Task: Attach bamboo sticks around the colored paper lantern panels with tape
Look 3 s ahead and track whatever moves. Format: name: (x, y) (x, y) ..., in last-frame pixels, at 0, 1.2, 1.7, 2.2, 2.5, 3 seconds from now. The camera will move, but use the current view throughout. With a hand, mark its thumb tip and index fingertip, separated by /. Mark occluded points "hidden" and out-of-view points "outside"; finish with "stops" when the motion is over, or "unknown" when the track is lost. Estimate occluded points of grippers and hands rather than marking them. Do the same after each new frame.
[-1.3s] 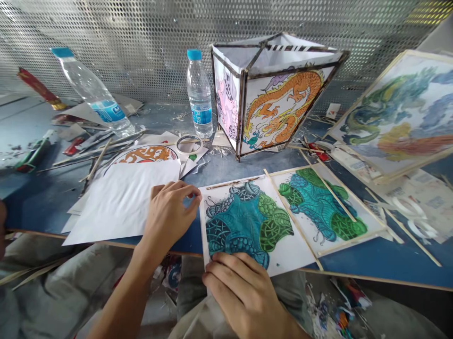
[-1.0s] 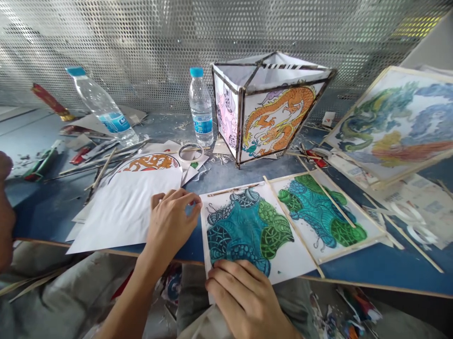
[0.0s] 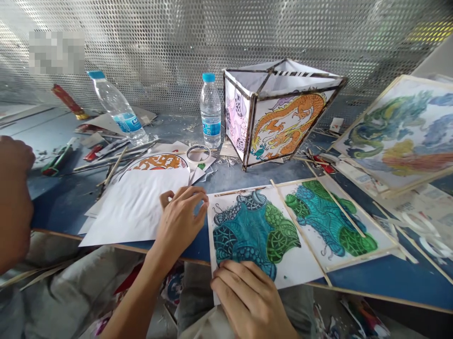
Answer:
joined teal and green painted paper panels: (286, 230) (283, 236) (285, 240) (269, 230) (268, 206) (326, 169)
left hand: (205, 202)/(209, 205) (213, 277)/(220, 284) unknown
right hand: (225, 287)/(211, 284) (213, 330)/(206, 297) (213, 231)/(195, 212) (209, 207)/(211, 206) (230, 151)/(222, 148) (282, 87)/(269, 83)

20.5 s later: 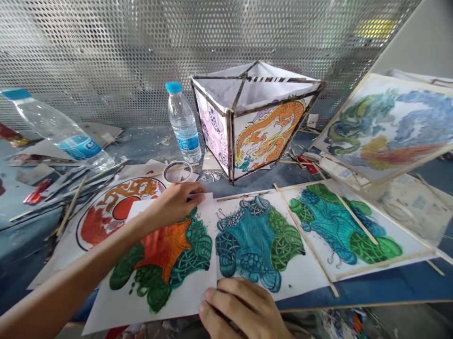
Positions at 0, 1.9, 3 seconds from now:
paper panel with orange star and green pattern: (161, 254) (163, 264) (165, 269)
left hand: (205, 196)/(206, 196) (205, 208)/(212, 205) (211, 224)/(211, 202)

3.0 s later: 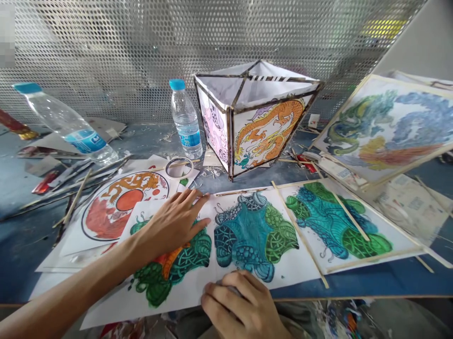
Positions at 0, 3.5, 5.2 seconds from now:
joined teal and green painted paper panels: (289, 231) (292, 216) (295, 236)
left hand: (209, 218)/(210, 197) (375, 304)/(377, 275) (165, 183)/(172, 174)
right hand: (216, 303)/(203, 298) (399, 254)/(452, 235) (296, 315)/(261, 299)

